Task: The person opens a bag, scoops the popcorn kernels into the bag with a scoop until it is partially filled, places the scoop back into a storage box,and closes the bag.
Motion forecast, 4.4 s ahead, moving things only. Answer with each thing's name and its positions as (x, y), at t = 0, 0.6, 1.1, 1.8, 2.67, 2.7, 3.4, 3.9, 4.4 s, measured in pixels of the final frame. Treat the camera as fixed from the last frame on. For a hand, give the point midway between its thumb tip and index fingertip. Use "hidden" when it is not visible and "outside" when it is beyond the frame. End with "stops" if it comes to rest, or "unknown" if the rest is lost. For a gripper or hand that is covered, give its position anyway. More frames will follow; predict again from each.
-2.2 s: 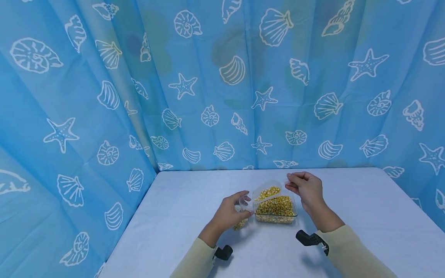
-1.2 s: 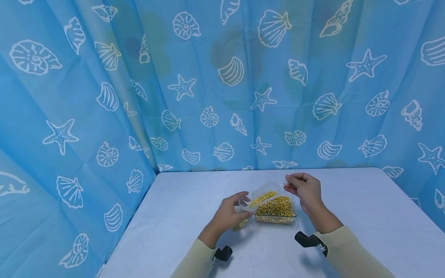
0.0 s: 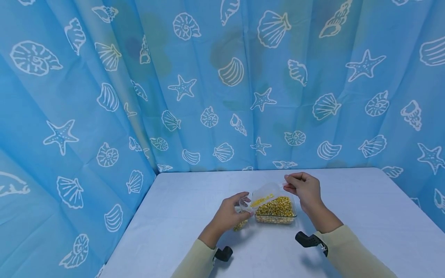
translucent plastic scoop: (266, 194) (266, 194) (266, 193) (267, 192) (282, 193) (284, 195) (286, 191) (285, 193) (282, 199)
right hand: (288, 174) (287, 174) (285, 172) (282, 171) (301, 167) (302, 168) (301, 169) (299, 172) (297, 177)

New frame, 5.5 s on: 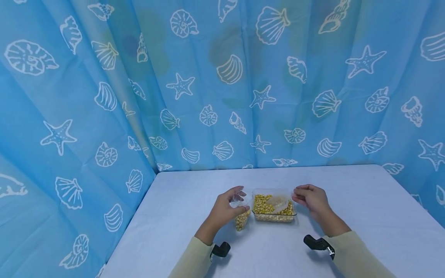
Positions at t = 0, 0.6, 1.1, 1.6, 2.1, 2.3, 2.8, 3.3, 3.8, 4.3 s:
translucent plastic scoop: (279, 202) (277, 202) (276, 200) (275, 195) (281, 191) (282, 189) (278, 186) (272, 184) (268, 183) (265, 183)
right hand: (296, 186) (299, 188) (301, 188) (301, 182) (304, 174) (304, 173) (300, 168) (293, 166) (288, 165) (285, 163)

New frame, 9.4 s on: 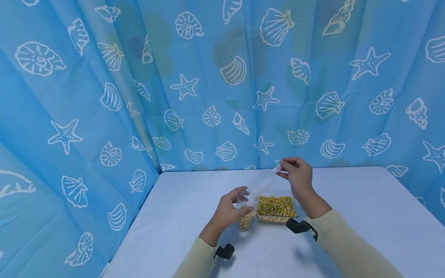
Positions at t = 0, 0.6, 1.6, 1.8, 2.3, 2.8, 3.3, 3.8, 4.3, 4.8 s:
translucent plastic scoop: (263, 181) (282, 180) (280, 189) (277, 190) (274, 197) (273, 202) (272, 202) (275, 199) (279, 190) (275, 182)
right hand: (283, 159) (299, 159) (297, 170) (292, 171) (291, 178) (289, 183) (290, 183) (295, 182) (303, 177) (300, 165)

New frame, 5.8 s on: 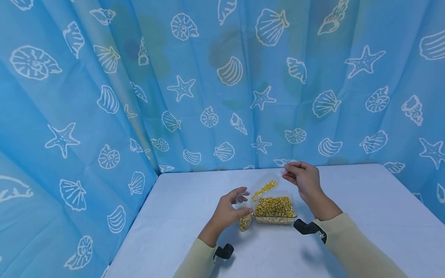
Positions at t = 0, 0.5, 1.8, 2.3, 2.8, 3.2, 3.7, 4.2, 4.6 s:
translucent plastic scoop: (266, 185) (265, 186) (264, 187) (264, 187) (264, 186) (264, 185) (267, 184) (278, 181) (287, 179)
right hand: (287, 163) (286, 164) (285, 164) (285, 164) (284, 163) (284, 163) (288, 161) (296, 158) (303, 158)

